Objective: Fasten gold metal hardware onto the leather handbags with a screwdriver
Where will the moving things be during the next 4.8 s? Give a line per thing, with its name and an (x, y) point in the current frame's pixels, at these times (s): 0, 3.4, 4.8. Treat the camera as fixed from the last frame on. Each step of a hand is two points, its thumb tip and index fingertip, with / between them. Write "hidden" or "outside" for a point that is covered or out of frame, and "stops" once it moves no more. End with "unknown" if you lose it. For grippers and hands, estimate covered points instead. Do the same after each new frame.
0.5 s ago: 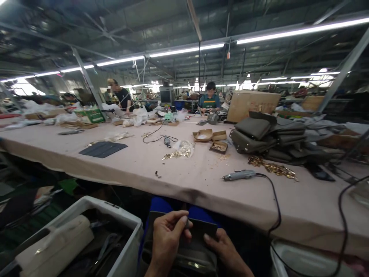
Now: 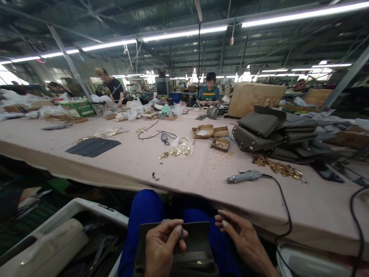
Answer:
dark olive leather handbag: (187, 251) hidden (197, 233)
gold clasp plate: hidden (249, 175) (201, 211)
right hand: (222, 222)/(216, 212) (253, 179)/(251, 176) (205, 210)/(201, 206)

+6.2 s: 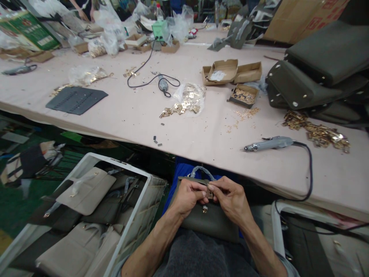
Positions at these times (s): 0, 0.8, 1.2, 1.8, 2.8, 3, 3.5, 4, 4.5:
gold clasp plate: (209, 192) (209, 191) (209, 192) (208, 194) (209, 201) (208, 194) (212, 180) stops
left hand: (210, 193)/(211, 193) (214, 187)/(211, 195) (213, 188)/(210, 194) (213, 193)/(208, 197) (213, 190)/(206, 196) (211, 187)/(208, 192) (215, 185)/(216, 178) (213, 181)/(214, 177) (216, 184)/(215, 177)
right hand: (210, 186)/(208, 186) (212, 193)/(212, 197) (209, 194)/(210, 204) (207, 198)/(204, 210) (213, 205)/(210, 197) (215, 195)/(207, 194) (215, 174)/(213, 181) stops

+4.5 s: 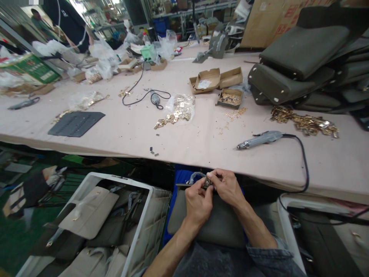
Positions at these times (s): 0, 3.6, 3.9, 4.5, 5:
dark olive leather handbag: (208, 217) (178, 195) (195, 209) (199, 208) (199, 211)
gold clasp plate: (208, 182) (197, 178) (198, 174) (201, 175) (201, 176)
gold backing plate: hidden (147, 126) (196, 147) (201, 172) (201, 175)
left hand: (212, 186)/(211, 178) (195, 176)/(201, 180) (197, 174)/(203, 173) (202, 174)/(209, 171) (203, 177)/(209, 172)
right hand: (208, 173)/(209, 182) (152, 121)/(147, 119) (193, 143)/(196, 140) (203, 168)/(202, 168) (203, 169)/(202, 170)

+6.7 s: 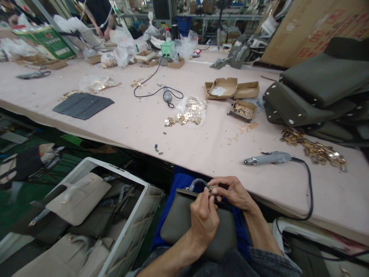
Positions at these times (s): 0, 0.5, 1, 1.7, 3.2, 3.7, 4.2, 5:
dark olive leather handbag: (199, 224) (198, 226) (199, 226) (207, 218) (206, 211) (204, 213) (205, 210) (207, 207)
grey corded electric screwdriver: (268, 158) (268, 158) (268, 158) (268, 158) (269, 158) (275, 156) (281, 155) (279, 154)
left hand: (211, 198)/(213, 188) (211, 199)/(211, 186) (208, 195)/(212, 189) (213, 190)/(212, 192) (211, 190)/(211, 191) (211, 192)/(210, 192) (211, 190)/(210, 190) (212, 187)/(211, 188)
right hand: (213, 191)/(209, 187) (211, 191)/(207, 188) (212, 190)/(207, 186) (220, 181)/(216, 177) (267, 153)/(280, 156) unknown

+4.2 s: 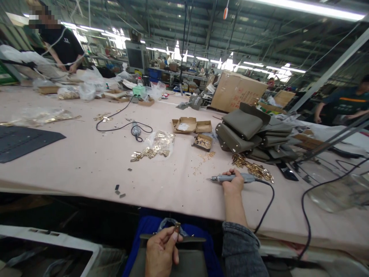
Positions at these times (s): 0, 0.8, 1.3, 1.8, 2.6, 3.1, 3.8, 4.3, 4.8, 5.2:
dark olive leather handbag: (175, 262) (176, 255) (175, 258) outside outside (172, 274) outside outside (172, 269) (173, 263)
grey corded electric screwdriver: (234, 178) (232, 178) (232, 178) (232, 192) (207, 214) (201, 228) (236, 190) (237, 179) (232, 176) (231, 175)
right hand: (233, 169)/(235, 172) (231, 168)/(233, 172) (231, 169)/(234, 173) (229, 181)/(231, 183) (198, 203)/(199, 204) (182, 227)/(181, 225) (231, 184)/(234, 184) (236, 168)/(238, 171) (231, 166)/(233, 171) (230, 165)/(232, 170)

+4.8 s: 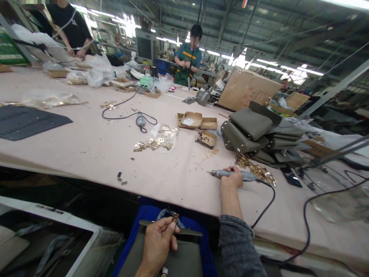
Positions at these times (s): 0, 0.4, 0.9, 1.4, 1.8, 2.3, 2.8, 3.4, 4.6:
dark olive leather handbag: (168, 258) (169, 252) (169, 251) (168, 250) (164, 273) (162, 275) stops
grey corded electric screwdriver: (235, 175) (233, 175) (235, 175) (236, 176) (227, 197) (206, 208) (203, 209) (202, 209) (190, 214)
left hand: (178, 220)/(178, 224) (178, 219)/(179, 221) (178, 218)/(179, 221) (178, 217)/(179, 219) (178, 216)/(181, 216) (176, 214)/(180, 217) (175, 215)/(181, 218) stops
right hand: (234, 165)/(236, 170) (233, 164)/(235, 170) (233, 166)/(235, 169) (234, 166)/(237, 170) (219, 184)/(223, 186) (193, 194)/(198, 196) (191, 194)/(195, 197) (190, 194)/(195, 197) (173, 207)/(178, 204)

